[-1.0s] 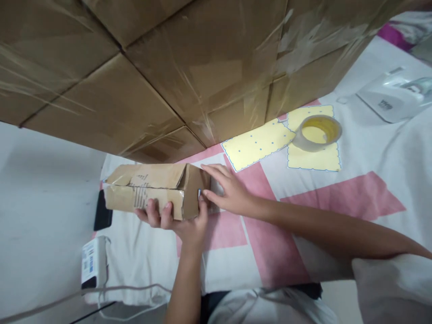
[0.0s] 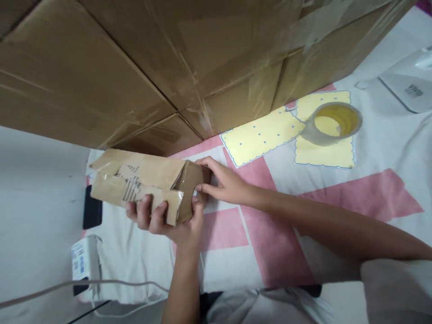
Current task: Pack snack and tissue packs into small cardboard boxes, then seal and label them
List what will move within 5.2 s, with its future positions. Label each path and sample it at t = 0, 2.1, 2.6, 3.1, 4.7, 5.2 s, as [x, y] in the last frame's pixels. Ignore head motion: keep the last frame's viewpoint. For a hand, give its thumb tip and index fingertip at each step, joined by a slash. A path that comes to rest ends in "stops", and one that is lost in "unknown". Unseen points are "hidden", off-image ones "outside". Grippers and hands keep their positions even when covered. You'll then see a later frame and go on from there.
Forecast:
small brown cardboard box with printed text: [150, 186] [179, 166] [143, 204] hidden outside outside
right hand: [197, 188]/[193, 169] [197, 199]/[203, 176] [197, 213]/[206, 183] outside outside [430, 2]/outside

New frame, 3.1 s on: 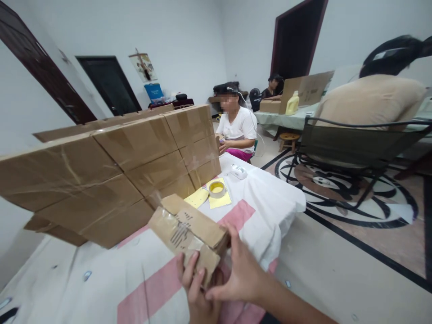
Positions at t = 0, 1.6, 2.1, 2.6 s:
small brown cardboard box with printed text: [188, 234] [225, 145] [226, 152] [193, 160]
right hand: [207, 298]/[220, 222] [224, 151]/[233, 139] [223, 157]/[232, 146] [174, 175]/[176, 172]

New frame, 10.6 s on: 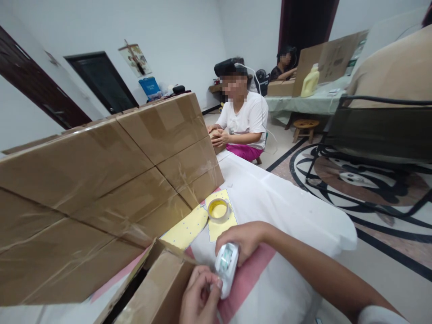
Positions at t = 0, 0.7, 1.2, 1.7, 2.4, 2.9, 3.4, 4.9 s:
small brown cardboard box: [154, 288] [154, 288] [154, 288] [154, 288] [154, 288] [154, 288] [154, 288] [137, 313]
white tape dispenser: [226, 267] [225, 264] [226, 272] [224, 271] [228, 241] [247, 182] [236, 192] [236, 192]
right hand: [240, 269]/[218, 259] [241, 269]/[220, 254] [233, 279]/[216, 264] [233, 274]/[222, 273] [231, 256]/[217, 239] [239, 184]/[245, 176] outside/[184, 314] [112, 310]/[121, 313]

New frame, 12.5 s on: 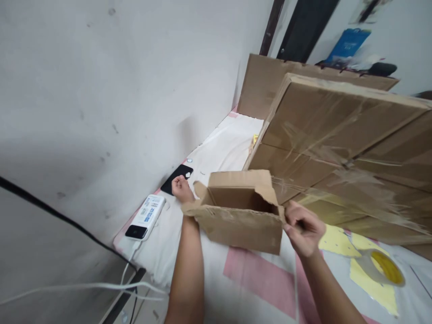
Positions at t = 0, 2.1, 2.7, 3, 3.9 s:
small brown cardboard box with rounded flaps: [238, 213] [282, 217] [282, 217] [282, 217] [294, 256]
yellow snack box: [254, 142] hidden [293, 211] [275, 218] [286, 258]
right hand: [283, 220]/[292, 229] [286, 240]/[285, 246] [295, 238]/[296, 249] [295, 238]/[296, 247] [288, 296]/[312, 240]

